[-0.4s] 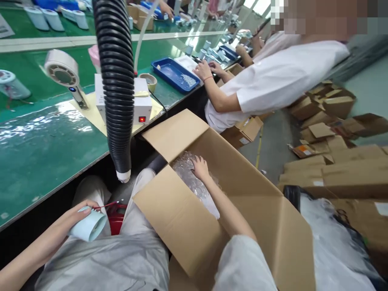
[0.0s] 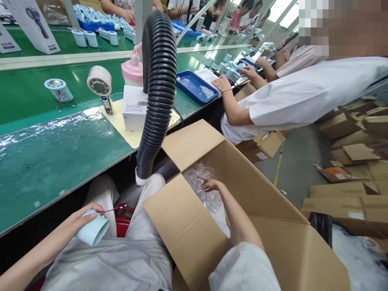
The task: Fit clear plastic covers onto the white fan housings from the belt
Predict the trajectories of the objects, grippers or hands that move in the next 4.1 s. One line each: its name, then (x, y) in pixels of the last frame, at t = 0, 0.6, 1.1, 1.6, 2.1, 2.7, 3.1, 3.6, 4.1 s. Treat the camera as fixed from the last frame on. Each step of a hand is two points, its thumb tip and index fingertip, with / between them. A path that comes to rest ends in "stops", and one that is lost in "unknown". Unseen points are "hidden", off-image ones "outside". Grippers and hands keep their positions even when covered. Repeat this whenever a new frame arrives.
white fan housing with wires: (93, 228) (107, 224) (95, 228) (88, 224) (97, 224) (92, 231) (94, 232) (95, 236) (96, 238)
clear plastic cover: hidden (217, 206) (215, 195) (116, 212) (104, 222) (99, 230) (99, 232) (99, 237) (100, 238)
left hand: (100, 208)/(103, 214) (111, 210)/(114, 213) (89, 216)/(99, 215) (84, 226)/(89, 219) (81, 253)/(100, 209) (61, 274)/(87, 216) (64, 275)/(88, 218) (66, 276)/(90, 221) (67, 280)/(87, 226)
right hand: (196, 182)/(196, 180) (210, 215)/(209, 197) (203, 197)/(209, 193) (109, 227)/(100, 217) (88, 229)/(99, 231) (86, 255)/(86, 226) (82, 256)/(92, 222) (85, 241)/(100, 225) (93, 219)/(95, 237)

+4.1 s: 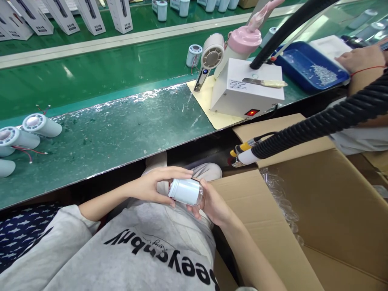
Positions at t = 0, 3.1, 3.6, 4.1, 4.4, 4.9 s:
white fan housing with wires: (185, 191) (158, 61) stops
white fan housing with wires: (42, 125) (143, 156) (177, 169) (179, 169) (182, 177) (183, 174)
clear plastic cover: (189, 192) (158, 63) stops
clear plastic cover: hidden hidden (200, 170) (198, 175) (194, 178) (193, 177)
left hand: (176, 209)/(195, 179) (145, 138)/(153, 148) (184, 169)/(187, 165) (186, 182)/(187, 162) (183, 193)/(192, 166) (181, 187)/(188, 159)
right hand: (199, 175)/(184, 190) (194, 185)/(187, 167) (191, 177)/(191, 171) (189, 175)/(191, 181) (198, 170)/(200, 182) (190, 189)/(189, 173)

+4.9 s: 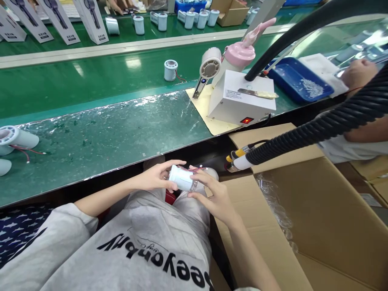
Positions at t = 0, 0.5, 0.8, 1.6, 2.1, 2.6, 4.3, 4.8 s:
white fan housing with wires: (181, 178) (180, 182) (181, 185) (181, 188) (214, 175) (214, 178) (184, 185) (178, 180)
clear plastic cover: (190, 181) (189, 185) (187, 188) (186, 190) (217, 178) (219, 182) hidden hidden
left hand: (179, 190)/(186, 163) (176, 202)/(189, 169) (175, 206)/(190, 173) (173, 207)/(190, 174) (213, 186)/(221, 166) (210, 191)/(214, 168) (191, 177)/(188, 184) (182, 165)/(182, 177)
right hand: (187, 192)/(187, 177) (188, 197)/(189, 178) (193, 193)/(190, 178) (196, 176)/(183, 185) (223, 171)/(208, 173) (229, 172)/(210, 179) outside (242, 182)/(242, 176)

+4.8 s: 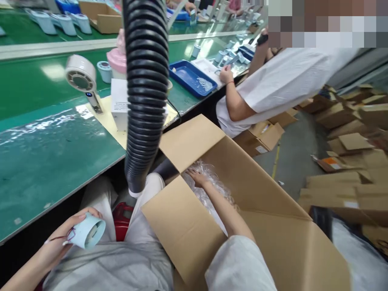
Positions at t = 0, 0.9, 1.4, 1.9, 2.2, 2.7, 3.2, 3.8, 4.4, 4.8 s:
white fan housing with wires: (87, 231) (91, 238) (76, 236) (78, 246) (76, 244) (72, 259) (138, 200) (130, 218) (101, 220) (88, 220)
clear plastic cover: hidden (196, 214) (113, 222) (92, 242) (93, 245) (81, 257) (142, 204) (178, 230) hidden hidden
left hand: (89, 210)/(98, 221) (94, 217)/(105, 221) (84, 239)/(91, 225) (80, 267)/(98, 222) (67, 269)/(93, 217) outside/(86, 229) (134, 207)/(143, 184) (127, 225)/(132, 206) unknown
right hand: (186, 178)/(186, 171) (201, 230)/(206, 221) (108, 229)/(102, 233) (88, 234)/(103, 242) (86, 263)/(82, 247) (81, 277)/(85, 244) (141, 215)/(151, 198) (184, 238)/(191, 225) (212, 188)/(212, 189) (185, 171)/(187, 169)

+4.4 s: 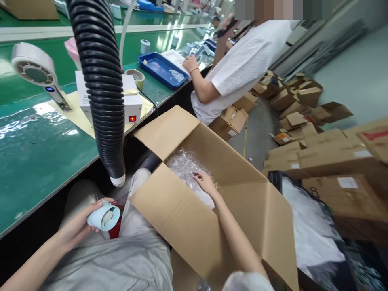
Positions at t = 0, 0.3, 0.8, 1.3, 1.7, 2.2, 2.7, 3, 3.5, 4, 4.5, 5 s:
white fan housing with wires: (89, 219) (72, 225) (81, 224) (79, 226) (79, 242) (83, 236) (82, 238) (79, 248) (80, 250) (81, 253) (81, 245) (84, 246)
clear plastic cover: hidden hidden hidden (200, 171) (116, 206) (101, 227) (98, 234) (90, 244) (88, 247) (89, 250) (88, 242) (88, 245)
right hand: (193, 172)/(194, 174) (169, 162)/(170, 160) (171, 171)/(173, 168) (194, 167)/(197, 176) (113, 221)/(96, 217) (88, 225)/(98, 239) (80, 265)/(76, 241) (74, 278)/(78, 240) (71, 262)/(85, 232) (72, 238)/(89, 240) (85, 231)/(89, 238) (78, 276)/(80, 231)

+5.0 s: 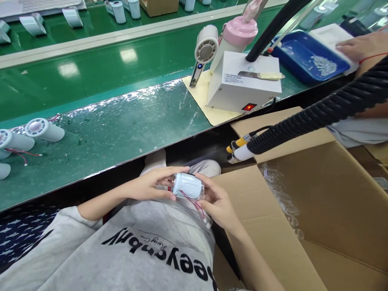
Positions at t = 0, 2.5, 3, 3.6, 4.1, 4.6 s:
white fan housing with wires: (187, 186) (116, 67) stops
white fan housing with wires: (45, 130) (44, 133) (160, 172) (174, 173) (175, 179) (183, 172)
clear plastic cover: (190, 188) (117, 70) stops
clear plastic cover: hidden hidden (184, 172) (188, 174) (187, 181) (197, 177)
left hand: (177, 201)/(193, 170) (76, 129)/(70, 130) (172, 171)/(174, 168) (177, 187)/(183, 162) (176, 198)/(186, 164) (180, 189)/(190, 157)
right hand: (193, 202)/(190, 175) (185, 184)/(181, 161) (179, 178)/(174, 174) (186, 177)/(188, 177) (184, 193)/(185, 175) (193, 186)/(195, 169)

